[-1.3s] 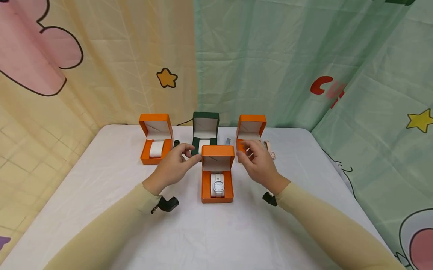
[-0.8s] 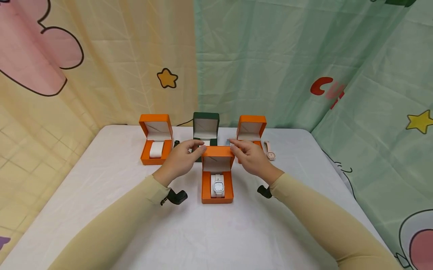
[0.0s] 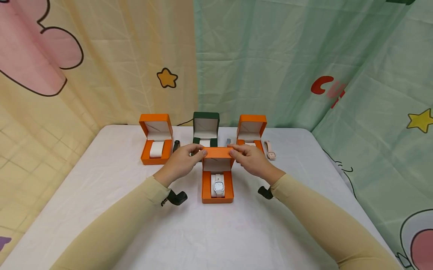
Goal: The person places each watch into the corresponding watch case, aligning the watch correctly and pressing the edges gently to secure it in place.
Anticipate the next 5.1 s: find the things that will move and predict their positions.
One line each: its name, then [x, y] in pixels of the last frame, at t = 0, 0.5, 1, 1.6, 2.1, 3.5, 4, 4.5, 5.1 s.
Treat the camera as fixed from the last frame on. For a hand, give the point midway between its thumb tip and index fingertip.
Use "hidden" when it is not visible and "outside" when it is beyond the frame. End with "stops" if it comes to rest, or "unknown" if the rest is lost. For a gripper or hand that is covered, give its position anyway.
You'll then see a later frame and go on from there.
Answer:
left hand: [205, 151] [205, 154] [205, 157] [205, 161] [205, 166] [205, 174] [205, 178] [205, 181] [205, 187]
right hand: [227, 149] [228, 152] [227, 154] [228, 160] [227, 165] [228, 174] [228, 178] [227, 181] [227, 187]

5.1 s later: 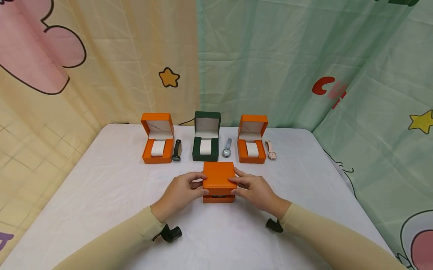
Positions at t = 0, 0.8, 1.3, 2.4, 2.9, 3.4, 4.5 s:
left hand: [206, 186] [206, 190] [191, 178] [152, 146] [153, 150] stops
right hand: [228, 186] [228, 189] [225, 177] [174, 164] [173, 163] [175, 159] [175, 158]

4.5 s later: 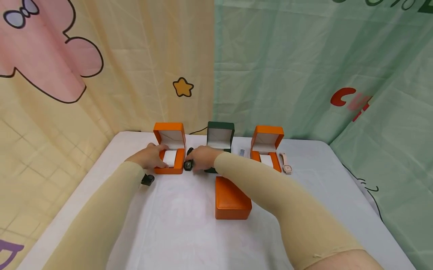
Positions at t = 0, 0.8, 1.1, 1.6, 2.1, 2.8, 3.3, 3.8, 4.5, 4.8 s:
white watch pillow: [170, 158] [169, 158] [169, 158] [169, 157] [168, 154] [175, 150] [186, 149] [196, 151] [202, 156] [204, 156]
black wristwatch: [189, 164] [188, 165] [189, 165] [189, 163] [190, 157] [198, 150] [206, 147] [212, 147] [214, 150] [215, 150]
left hand: [167, 159] [167, 159] [167, 159] [166, 158] [164, 155] [172, 152] [183, 150] [193, 152] [199, 156] [200, 156]
right hand: [186, 167] [185, 168] [185, 170] [186, 166] [187, 159] [196, 151] [204, 149] [209, 148] [211, 151] [211, 151]

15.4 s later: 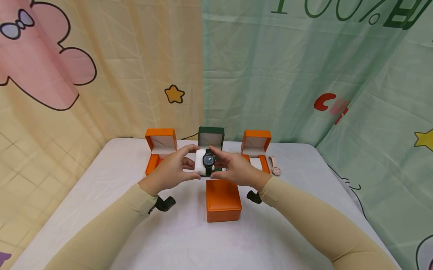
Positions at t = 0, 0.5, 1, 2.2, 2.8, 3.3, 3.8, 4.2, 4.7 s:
right hand: [208, 162] [207, 162] [205, 162] [202, 162] [202, 162] [202, 163] stops

